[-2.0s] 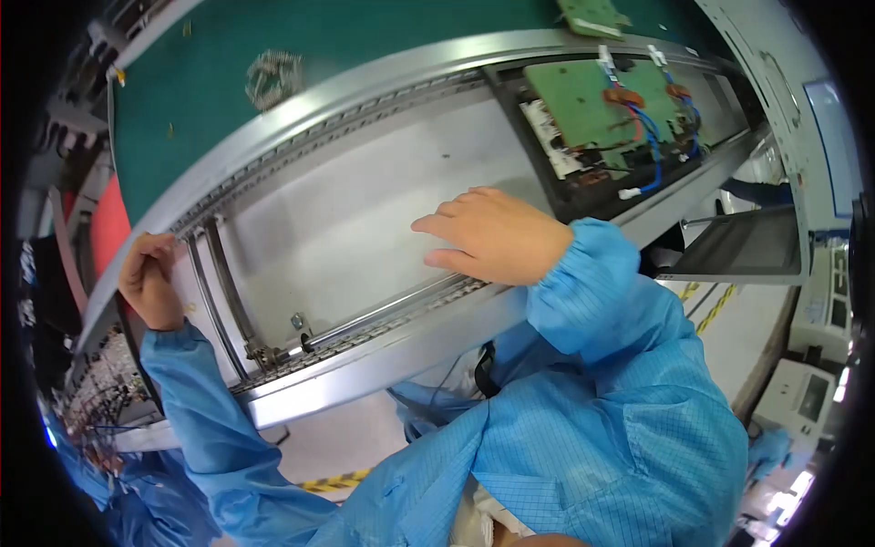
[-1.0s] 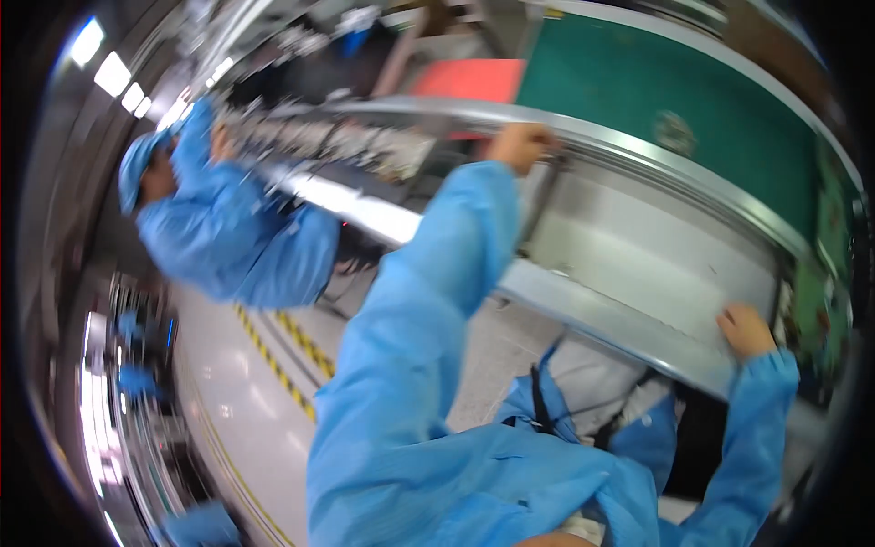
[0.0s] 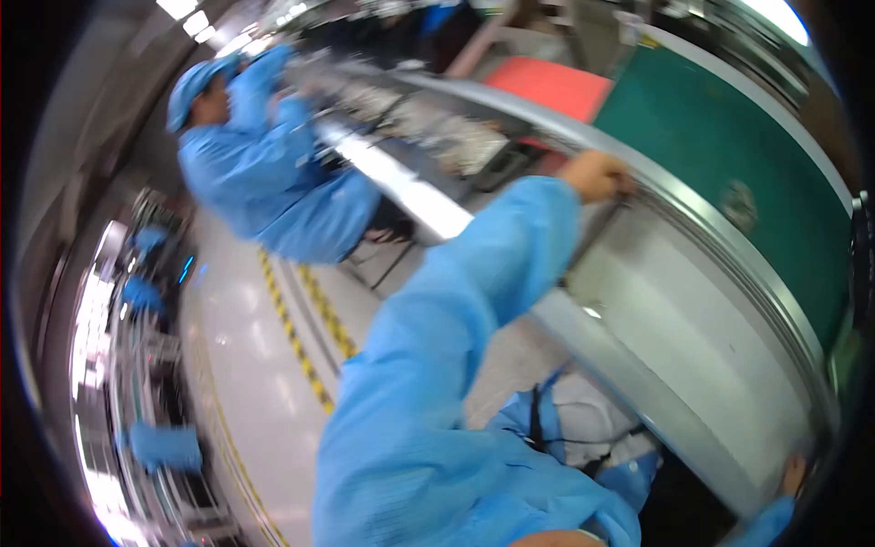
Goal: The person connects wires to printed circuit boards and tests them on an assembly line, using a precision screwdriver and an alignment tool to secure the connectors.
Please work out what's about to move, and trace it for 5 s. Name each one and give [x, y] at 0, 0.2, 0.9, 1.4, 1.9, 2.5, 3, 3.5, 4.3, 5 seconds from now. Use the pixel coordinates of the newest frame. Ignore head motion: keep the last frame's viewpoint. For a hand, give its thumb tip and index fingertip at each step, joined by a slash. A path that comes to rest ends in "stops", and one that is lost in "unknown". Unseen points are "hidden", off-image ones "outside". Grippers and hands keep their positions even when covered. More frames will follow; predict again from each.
black tray with two white circuit boards: [444, 141] [444, 141] [444, 141] [444, 141] [460, 145] [454, 148] [460, 148] [504, 180] [631, 266] [699, 319]
left hand: [613, 185]/[628, 187] [591, 190]/[602, 193] [602, 185]/[606, 182] [548, 301]/[571, 286] [446, 203]/[430, 181] [441, 201]/[424, 180] [434, 198]/[419, 177] [472, 241]/[448, 214] [442, 354]/[452, 338] [494, 260]/[499, 222]
right hand: [791, 463]/[798, 457] [785, 456]/[790, 450] [789, 421]/[784, 418] [701, 295]/[690, 283] [508, 170]/[511, 192] [502, 170]/[508, 190] [510, 174]/[517, 198] [568, 208]/[576, 237] [712, 315]/[701, 334] [747, 387]/[739, 403]

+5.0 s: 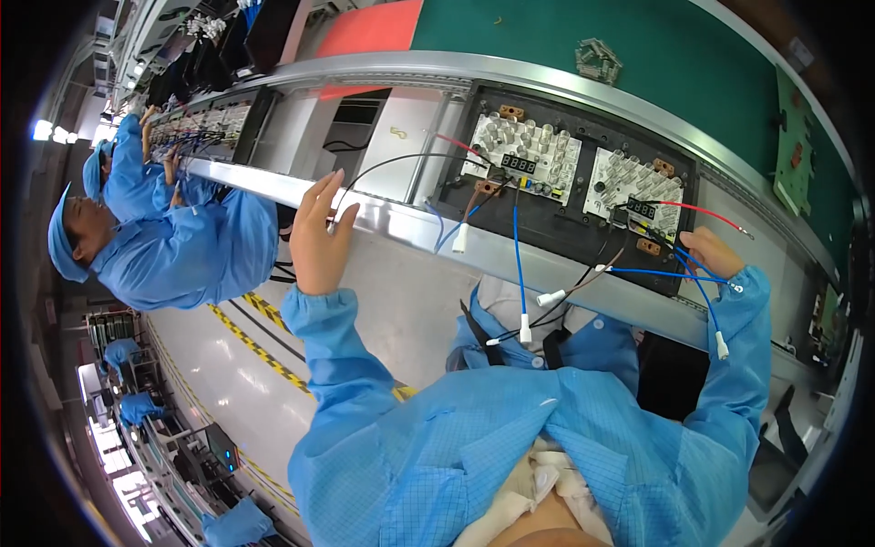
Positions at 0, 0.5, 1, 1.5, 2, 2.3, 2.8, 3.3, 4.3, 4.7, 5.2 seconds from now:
black tray with two white circuit boards: [574, 185] [573, 186] [572, 182] [572, 185] [572, 331] stops
bundle of colored wires with white connectors: [656, 260] [656, 260] [656, 260] [656, 260] [656, 260] [656, 260] [627, 289] [651, 316] [650, 390] [616, 453] [616, 453]
bundle of colored wires with white connectors: [472, 212] [467, 227] [420, 222] [420, 222] [420, 222] [420, 222] [420, 222] [420, 222] [420, 222] [420, 222] [455, 427]
left hand: [352, 208]/[340, 175] [424, 301]/[427, 281] [407, 88]/[423, 91] [440, 116]/[453, 112] [388, 72]/[374, 100] [405, 78]/[406, 92] [389, 78]/[392, 101] [417, 85]/[415, 105] [393, 95]/[395, 121] [425, 279]/[447, 261] [446, 351]/[447, 360]
right hand: [681, 233]/[680, 250] [691, 228]/[691, 252] [692, 222]/[689, 240] [703, 223]/[695, 231] [707, 204]/[696, 211] [688, 231]/[688, 187] [591, 226]/[606, 210] [637, 260]/[640, 248] [673, 334]/[653, 320] [768, 426]/[768, 419] [709, 490]/[718, 480]

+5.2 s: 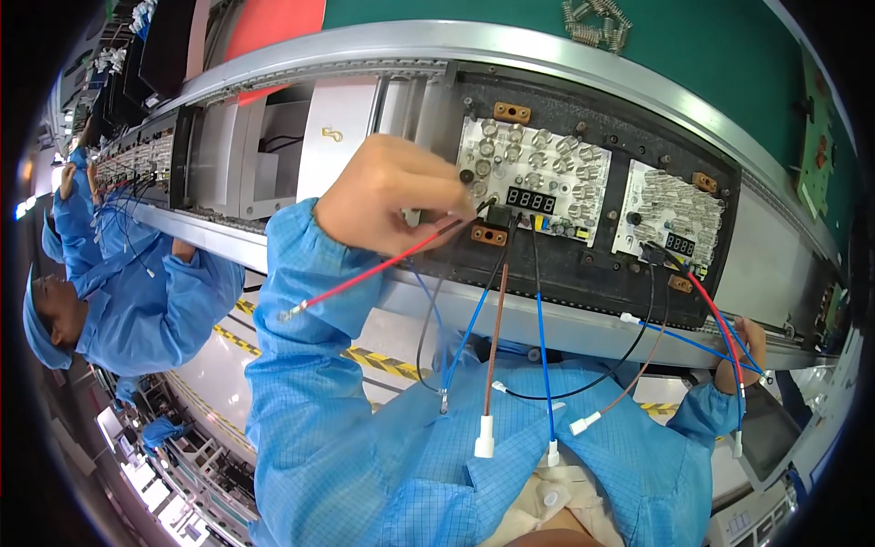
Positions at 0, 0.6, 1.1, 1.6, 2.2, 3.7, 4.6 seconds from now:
green cover plate with brown clips: [818, 139] [818, 139] [762, 93] [732, 80] [700, 59] [558, 109] [567, 142]
bundle of colored wires with white connectors: [485, 280] [458, 246] [452, 271] stops
left hand: [454, 211]/[458, 213] [428, 190]/[455, 181] [337, 104]/[342, 108] [302, 97]/[314, 109] [319, 92]/[325, 104] [400, 68]/[418, 53] [431, 82]/[442, 87]
right hand: [738, 333]/[744, 319] [737, 277]/[736, 265] [745, 138]/[731, 125] [737, 79]/[715, 67] [761, 98]/[746, 99] [709, 160]/[697, 121] [690, 178]/[678, 156]

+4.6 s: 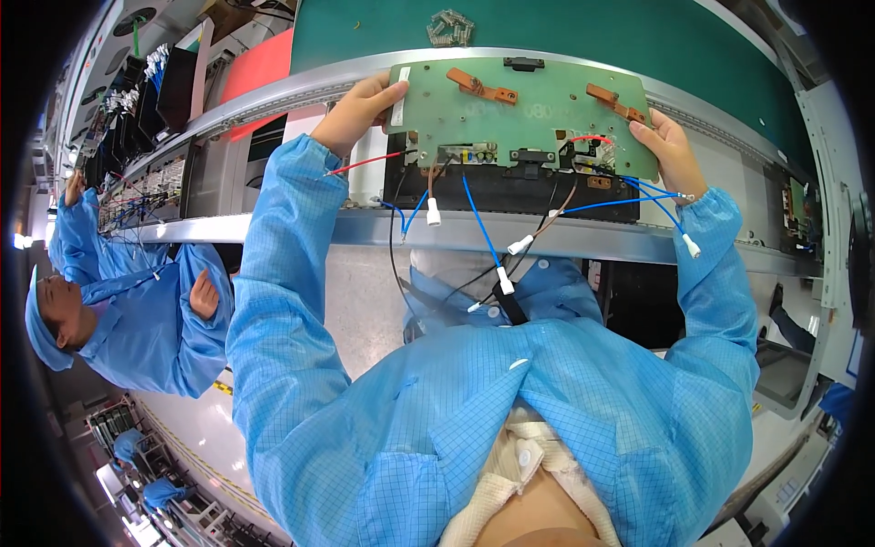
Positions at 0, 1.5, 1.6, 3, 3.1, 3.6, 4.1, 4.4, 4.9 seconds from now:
green cover plate with brown clips: [520, 112] [521, 118] [521, 120] [511, 124] [515, 125] [526, 133] [545, 116] stops
bundle of colored wires with white connectors: [602, 200] [602, 200] [602, 200] [602, 200] [602, 200] [602, 200] [602, 200] [602, 200] [596, 227]
left hand: [407, 82]/[416, 91] [414, 89]/[421, 97] [413, 90]/[420, 97] [436, 104]/[446, 66] [440, 109]/[450, 72] [467, 123]/[473, 85] [415, 96]/[422, 73] [394, 117]/[418, 94] [493, 161]/[554, 102]
right hand: [634, 126]/[623, 116] [627, 135]/[630, 99] [626, 134]/[627, 98] [610, 109]/[596, 89] [609, 113]/[594, 92] [611, 126]/[600, 105] [633, 126]/[625, 99] [629, 207]/[626, 171] [582, 215]/[584, 198]

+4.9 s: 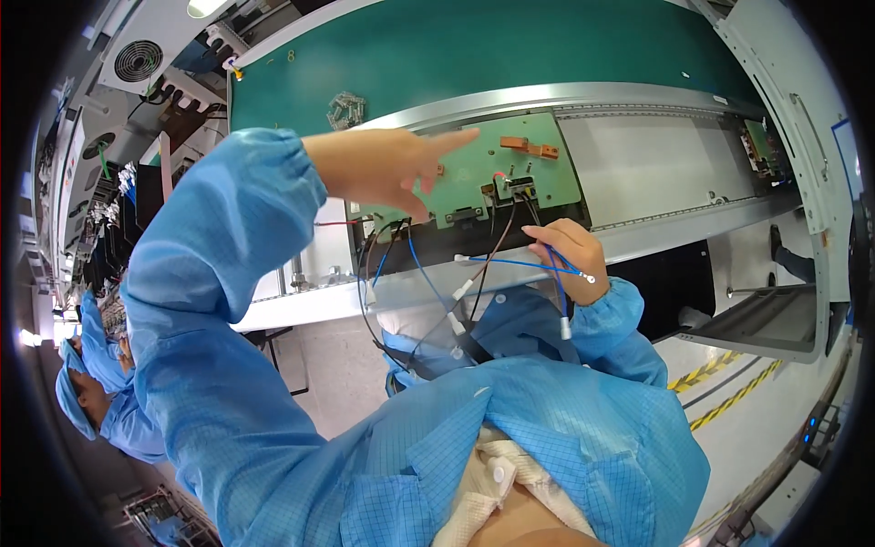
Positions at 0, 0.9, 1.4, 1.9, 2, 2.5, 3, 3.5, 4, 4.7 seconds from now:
bundle of colored wires with white connectors: [533, 256] [508, 219] [542, 194] [554, 176] [561, 172] [556, 158] [563, 153] [570, 140] [568, 130] [568, 144]
left hand: [421, 217]/[469, 139] [493, 221]/[489, 198] [520, 199]/[506, 182] [539, 208]/[523, 168] [541, 198]/[521, 169] [538, 172]/[525, 146] [528, 179]/[552, 158] [585, 149]/[564, 151] [582, 138]/[569, 131] [568, 146]/[537, 121]
right hand: [536, 244]/[532, 226] [509, 223]/[514, 201] [544, 188]/[539, 184] [543, 176]/[540, 172] [546, 176]/[545, 172] [545, 176]/[539, 168] [542, 163]/[540, 166] [548, 164]/[548, 173] [555, 163]/[567, 172] [558, 166]/[582, 182]

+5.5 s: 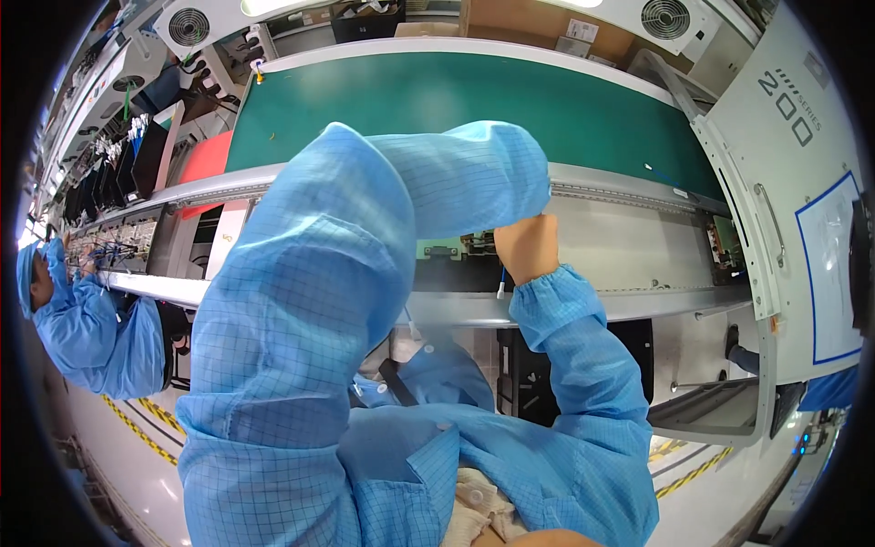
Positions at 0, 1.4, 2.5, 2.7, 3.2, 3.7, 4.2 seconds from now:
bundle of colored wires with white connectors: [506, 271] [514, 215] [497, 217] [501, 217] [492, 217] stops
bundle of colored wires with white connectors: [325, 261] [325, 261] [325, 261] [325, 261] [325, 261] [295, 249] [319, 214]
left hand: [507, 217]/[499, 203] [426, 148]/[440, 137] [314, 171]/[327, 175] [318, 175]/[330, 179] [328, 217]/[339, 191] [343, 292]/[358, 220] [358, 222]/[357, 221]
right hand: [499, 217]/[507, 223] [537, 167]/[543, 151] [531, 249]/[520, 259] [535, 241]/[523, 257] [527, 278]/[541, 259] [370, 289]/[384, 237] [393, 228]/[396, 229]

